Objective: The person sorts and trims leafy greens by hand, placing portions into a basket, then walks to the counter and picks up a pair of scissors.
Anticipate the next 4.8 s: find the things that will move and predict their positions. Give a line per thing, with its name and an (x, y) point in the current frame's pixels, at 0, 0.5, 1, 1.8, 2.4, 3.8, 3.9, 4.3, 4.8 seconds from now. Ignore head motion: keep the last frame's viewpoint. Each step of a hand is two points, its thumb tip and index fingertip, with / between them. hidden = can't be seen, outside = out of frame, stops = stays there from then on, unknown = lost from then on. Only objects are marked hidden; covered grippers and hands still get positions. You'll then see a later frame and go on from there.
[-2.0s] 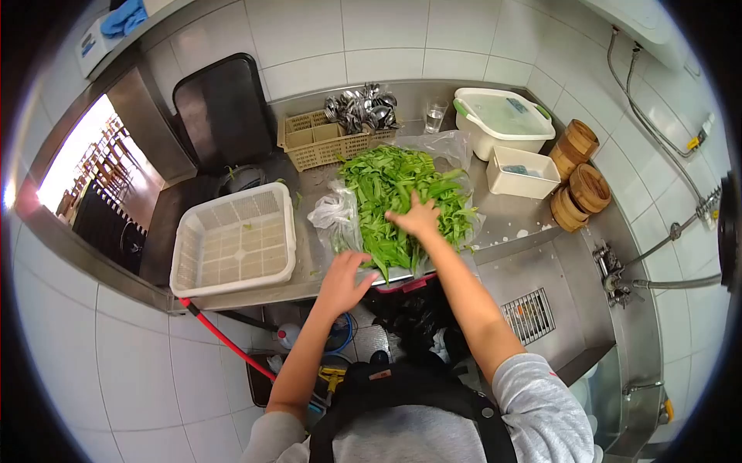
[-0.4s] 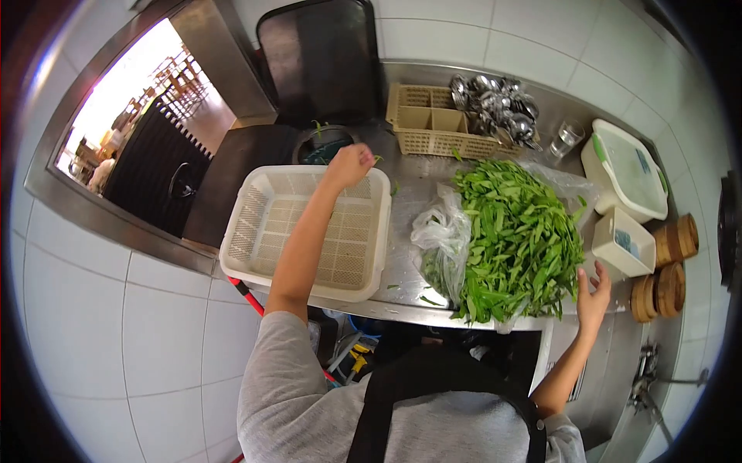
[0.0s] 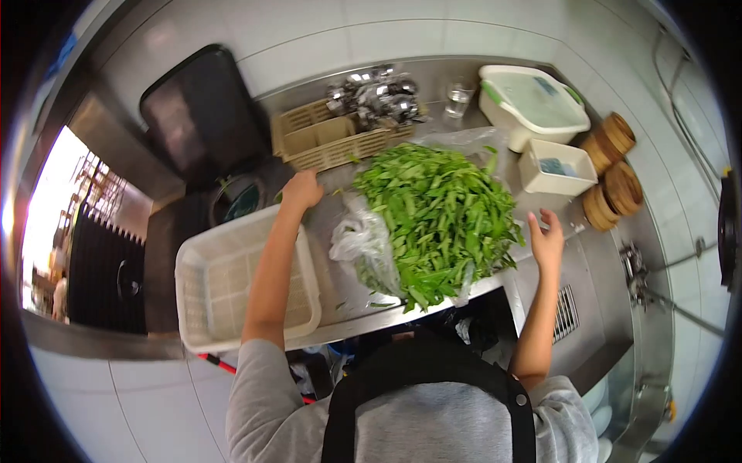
long leafy green stalk: hidden hidden hidden (481, 128) (467, 150) (413, 136) (412, 132) (424, 110) (505, 135)
left hand: (321, 185)/(318, 174) (472, 218)/(449, 181) (461, 269)/(440, 239) (445, 239)/(445, 207) (427, 154)/(425, 157) (407, 166)/(414, 173) (409, 168)/(416, 174) (424, 143)/(429, 146) (475, 158)/(478, 166)
right hand: (526, 214)/(537, 209) (469, 224)/(487, 205) (489, 235)/(492, 207) (501, 145)/(501, 144) (524, 148)/(516, 147) (501, 160)/(509, 174) (488, 180)/(497, 189) (509, 165)/(509, 161) (522, 159)/(520, 166)

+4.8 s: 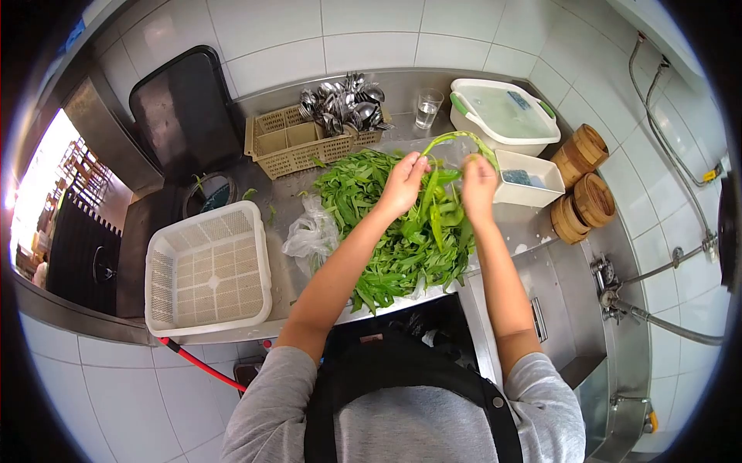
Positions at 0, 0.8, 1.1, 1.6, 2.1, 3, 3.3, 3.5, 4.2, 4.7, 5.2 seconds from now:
white perforated plastic basket: (209, 272) (209, 272) (209, 272) (209, 272) (209, 272) (209, 272) (208, 268) (218, 253) (584, 285) (534, 334) (531, 330)
long leafy green stalk: (452, 138) (369, 115) (358, 131) (390, 123) (382, 127) hidden hidden hidden hidden hidden hidden
small bunch of green sprigs: hidden (438, 148) (430, 169) (437, 184) (441, 185) (250, 226) (247, 222) (247, 222) (247, 222) (247, 222) (553, 341)
left hand: (421, 159)/(425, 167) (362, 154)/(372, 154) (335, 141)/(360, 149) (387, 145)/(392, 152) (382, 157)/(389, 163) (346, 261)/(341, 239) (366, 259)/(363, 242) (370, 254)/(369, 239) (370, 241)/(368, 234) (365, 239)/(363, 233) (362, 246)/(361, 240)
right hand: (470, 161)/(467, 168) (445, 160)/(443, 161) (444, 158)/(435, 157) (444, 155)/(441, 151) (460, 146)/(458, 150) (223, 302)/(231, 276) (247, 313)/(246, 310) (267, 298)/(262, 292) (567, 369)/(566, 354) (513, 389)/(513, 382) (539, 367)/(541, 366)

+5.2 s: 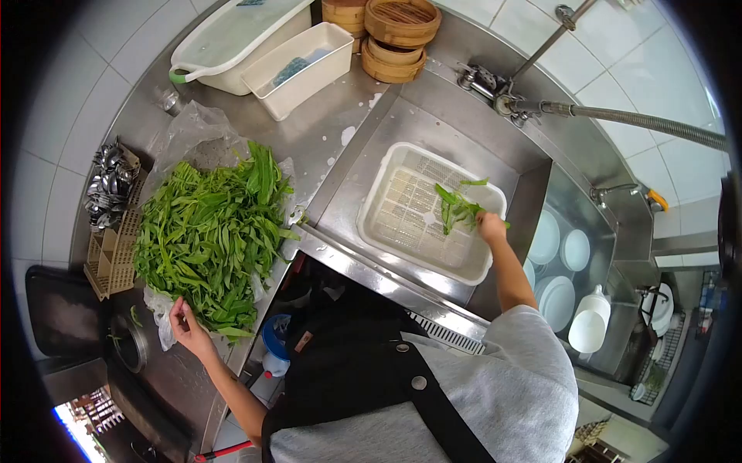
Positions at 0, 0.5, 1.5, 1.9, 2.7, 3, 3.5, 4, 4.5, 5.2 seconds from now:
pile of leafy greens: (212, 237) (212, 237) (212, 237) (201, 238) (192, 257) (196, 253) (207, 244) (207, 239) (212, 238) (183, 245)
clear plastic bag: (160, 315) (160, 315) (160, 315) (160, 315) (160, 315) (160, 315) (160, 315) (190, 321) (199, 329) (206, 323)
small bunch of green sprigs: (460, 207) (463, 207) (453, 242) stops
left hand: (184, 305)/(181, 299) (186, 320)/(182, 314) (167, 306)/(163, 302) (245, 262)/(203, 234) (153, 297)/(151, 299) (192, 293)/(187, 296) (140, 244)/(134, 233) (157, 238)/(134, 217) (165, 254)/(152, 243) (161, 292)/(139, 291)
right hand: (480, 225)/(482, 220) (456, 206)/(450, 200) (449, 175)/(461, 170) (209, 206)/(249, 187) (212, 235)/(175, 211) (216, 250)/(182, 213) (211, 250)/(182, 221) (225, 243)/(244, 215) (237, 258)/(240, 229) (201, 188)/(192, 159)

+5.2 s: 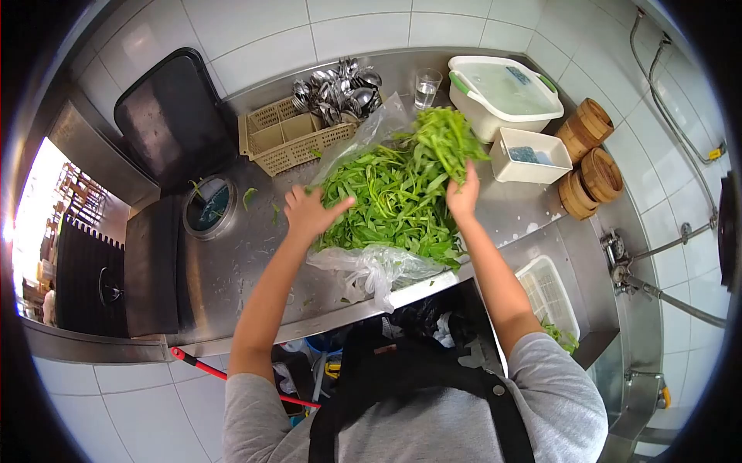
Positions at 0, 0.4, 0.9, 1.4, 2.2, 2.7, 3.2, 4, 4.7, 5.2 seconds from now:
pile of leafy greens: (394, 199) (401, 200) (403, 196) (413, 200) (412, 209) (406, 201) (418, 215) stops
clear plastic bag: (371, 269) (370, 270) (446, 262) (354, 223) (379, 273) stops
green stalk with yellowish leaf: hidden hidden hidden hidden hidden hidden hidden hidden (415, 194) (391, 164)
left hand: (351, 211)/(312, 189) (354, 184)/(329, 168) (376, 224)/(336, 237) (448, 266)/(416, 262) (388, 136)/(388, 140) (377, 109)/(389, 94) (391, 187)/(411, 166) (397, 189)/(392, 174) (398, 219)/(388, 197) (359, 175)/(356, 164)
right hand: (454, 180)/(467, 157) (445, 226)/(461, 223) (446, 182)/(447, 176) (436, 162)/(425, 145) (433, 231)/(425, 204) (437, 229)/(416, 197) (463, 253)/(460, 216) (456, 205)/(457, 189) (465, 169)/(459, 155) (461, 157)/(460, 145)

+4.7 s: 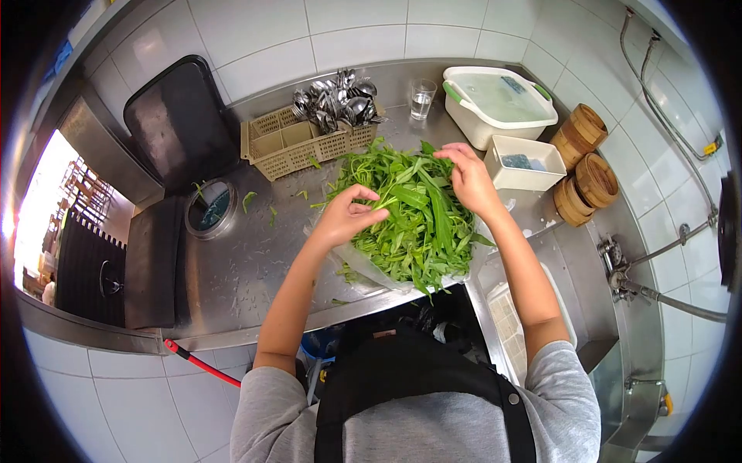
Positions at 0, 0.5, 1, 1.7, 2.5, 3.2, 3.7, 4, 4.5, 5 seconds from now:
green stalk with yellowish leaf: (400, 194) (374, 163) (402, 155) (390, 170) (343, 162) (354, 161) (373, 193) (337, 138) (399, 135) (330, 157)
handful of green leafy shoots: hidden hidden hidden hidden hidden (451, 204) (405, 249) (425, 220) (414, 230) (425, 194)
left hand: (383, 217)/(375, 198) (344, 173)/(341, 163) (373, 165)/(373, 155) (364, 185)/(364, 178) (324, 178)/(323, 172) (342, 183)/(343, 178) (355, 196)/(362, 193) (328, 158)/(331, 152) (391, 150)/(391, 139) (323, 176)/(328, 175)
right hand: (448, 170)/(442, 157) (441, 156)/(439, 144) (453, 154)/(448, 141) (444, 144)/(440, 143) (401, 156)/(401, 152) (457, 128)/(451, 130) (377, 215)/(391, 211) (408, 183)/(413, 180) (403, 176)/(409, 176) (419, 163)/(421, 161)

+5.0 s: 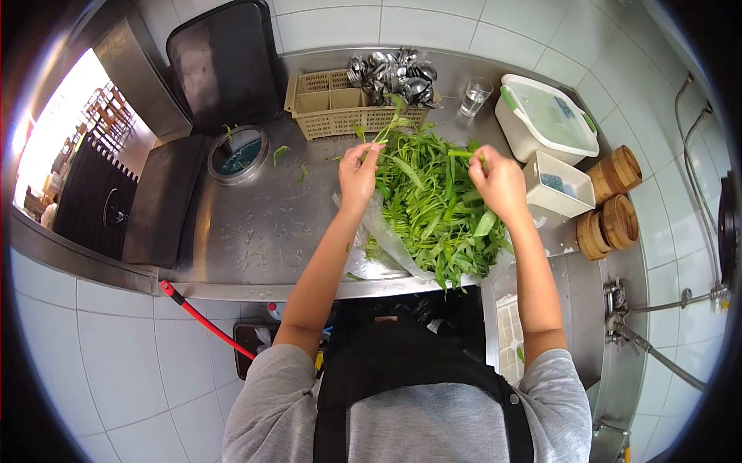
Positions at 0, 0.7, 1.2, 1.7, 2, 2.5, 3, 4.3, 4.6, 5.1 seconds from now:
green stalk with yellowish leaf: (388, 130) (368, 121) (425, 125) (474, 143) (412, 129) (395, 155) (354, 165) (246, 133) hidden hidden
handful of green leafy shoots: (478, 191) (440, 186) (463, 189) (495, 260) (600, 312) (544, 371) hidden hidden hidden hidden
sprig with long narrow leaf: hidden hidden hidden hidden hidden hidden hidden (588, 198) (587, 228) (596, 277)
left hand: (376, 147)/(381, 146) (349, 145)/(356, 143) (408, 135)/(417, 136) (454, 159)/(454, 153) (394, 144)/(394, 138) (369, 148)/(374, 148) (335, 168)/(342, 162) (229, 126)/(222, 120) (226, 144)/(222, 143) (248, 132)/(243, 126)
right hand: (479, 159)/(481, 158) (447, 187)/(451, 186) (455, 187)/(456, 182) (476, 203)/(479, 197) (619, 289)/(621, 285) (535, 357)/(545, 359) (480, 212)/(478, 202) (578, 178)/(583, 176) (577, 212)/(579, 206) (599, 266)/(603, 264)

